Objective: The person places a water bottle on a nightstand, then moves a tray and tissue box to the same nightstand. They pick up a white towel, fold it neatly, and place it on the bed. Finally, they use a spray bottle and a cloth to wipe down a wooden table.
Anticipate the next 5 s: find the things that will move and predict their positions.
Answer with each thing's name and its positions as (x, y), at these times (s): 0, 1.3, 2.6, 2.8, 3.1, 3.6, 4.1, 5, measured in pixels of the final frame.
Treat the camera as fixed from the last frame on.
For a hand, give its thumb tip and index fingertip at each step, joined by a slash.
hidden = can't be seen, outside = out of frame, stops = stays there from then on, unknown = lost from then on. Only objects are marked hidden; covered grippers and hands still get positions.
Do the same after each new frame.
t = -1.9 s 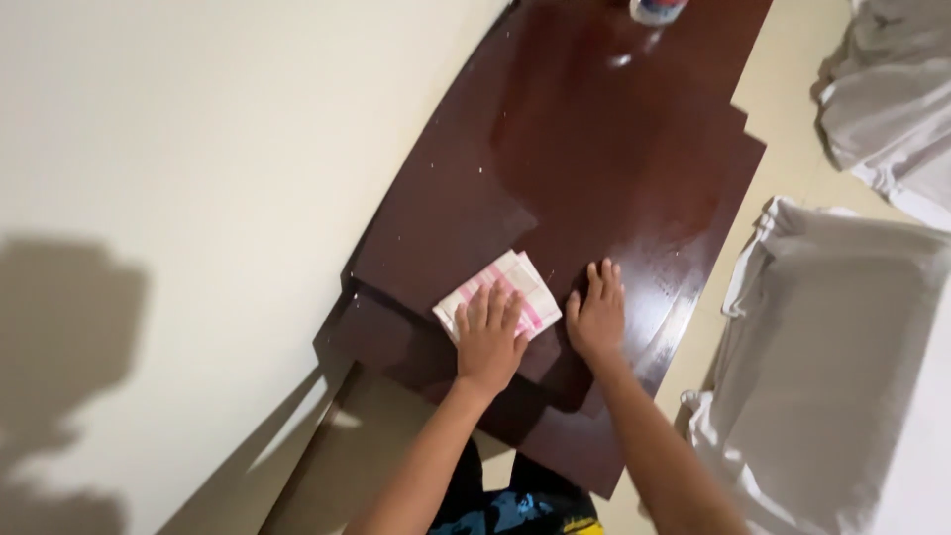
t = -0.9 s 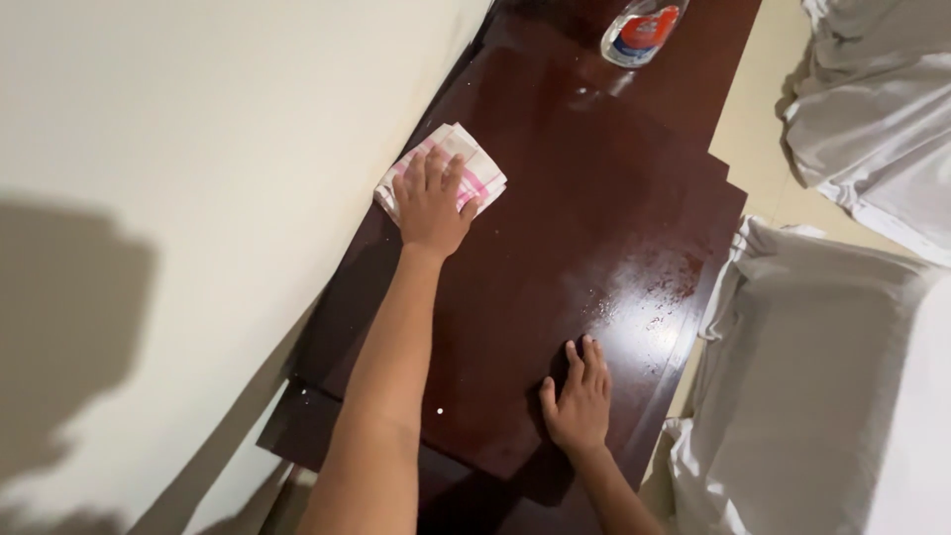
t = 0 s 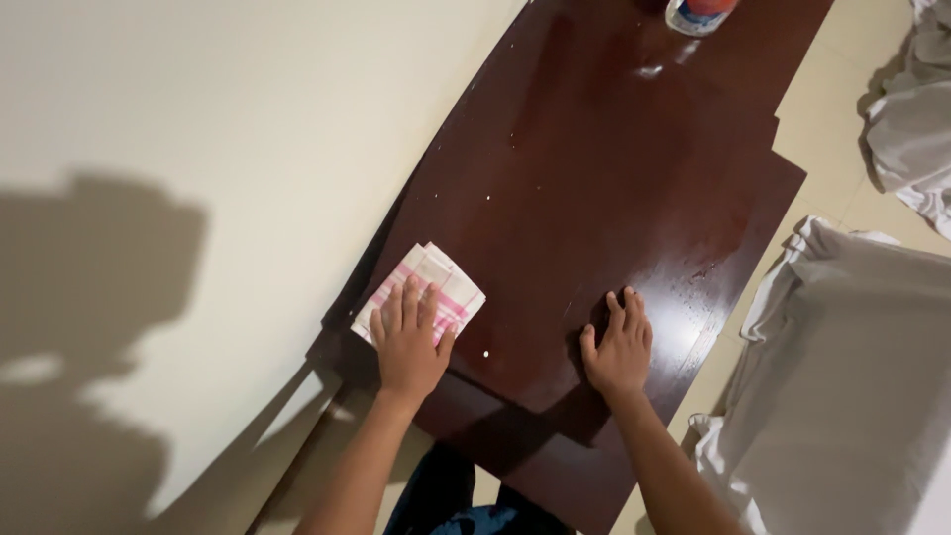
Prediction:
folded white cloth with pink stripes: (421, 299) (511, 315) (563, 322) (574, 331) (564, 327) (722, 196) (711, 230) (614, 422)
left hand: (450, 324)/(430, 282) (545, 354)/(534, 293) (595, 349)/(589, 302) (563, 339)/(529, 294) (537, 322)/(503, 292) (582, 332)/(555, 292) (582, 334)/(557, 292) (590, 342)/(564, 302)
right hand: (590, 327)/(614, 295) (592, 325)/(615, 293) (605, 368)/(597, 306) (575, 382)/(568, 314) (554, 370)/(538, 322) (699, 211)/(713, 182) (687, 241)/(707, 211) (591, 440)/(602, 403)

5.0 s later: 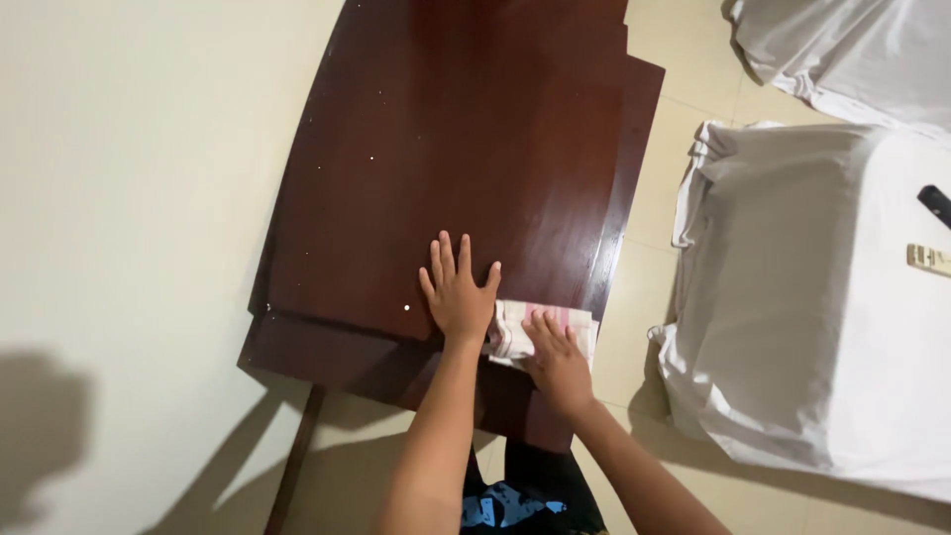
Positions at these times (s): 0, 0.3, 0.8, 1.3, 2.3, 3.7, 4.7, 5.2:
folded white cloth with pink stripes: (542, 336) (539, 351) (546, 320) (567, 222) (557, 100) (494, 320) (465, 298) (456, 324)
left hand: (498, 267)/(465, 237) (493, 265)/(463, 233) (474, 275)/(462, 238) (469, 267)/(461, 233) (467, 270)/(459, 235) (423, 311)/(410, 277) (356, 342)/(327, 306) (349, 334)/(322, 305)
right hand: (528, 359)/(527, 322) (527, 375)/(524, 339) (528, 340)/(532, 308) (553, 237)/(559, 204) (541, 108)/(550, 77) (486, 346)/(477, 306) (450, 319)/(450, 274) (447, 352)/(435, 308)

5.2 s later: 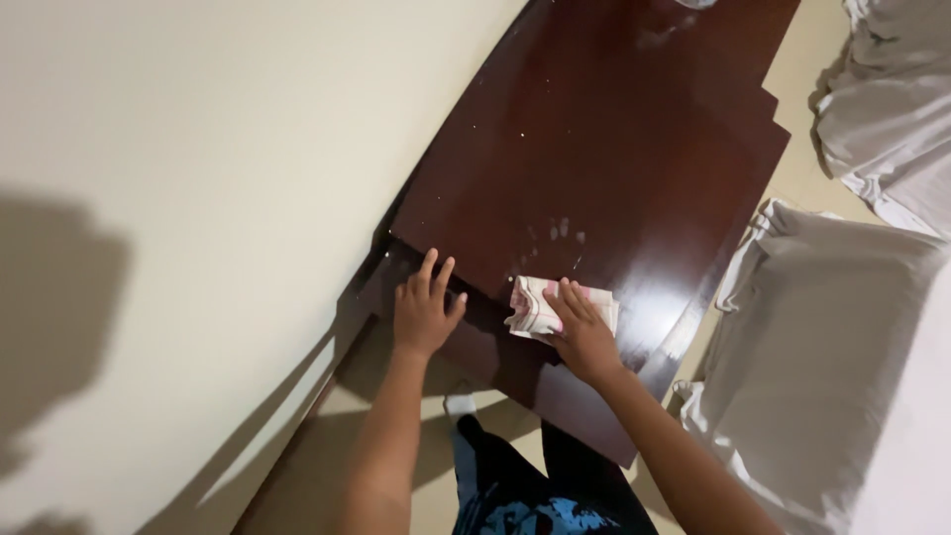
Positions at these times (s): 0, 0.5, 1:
folded white cloth with pink stripes: (563, 312) (524, 223) (493, 165)
right hand: (545, 337)/(547, 292) (510, 244)/(506, 200) (465, 184)/(477, 137)

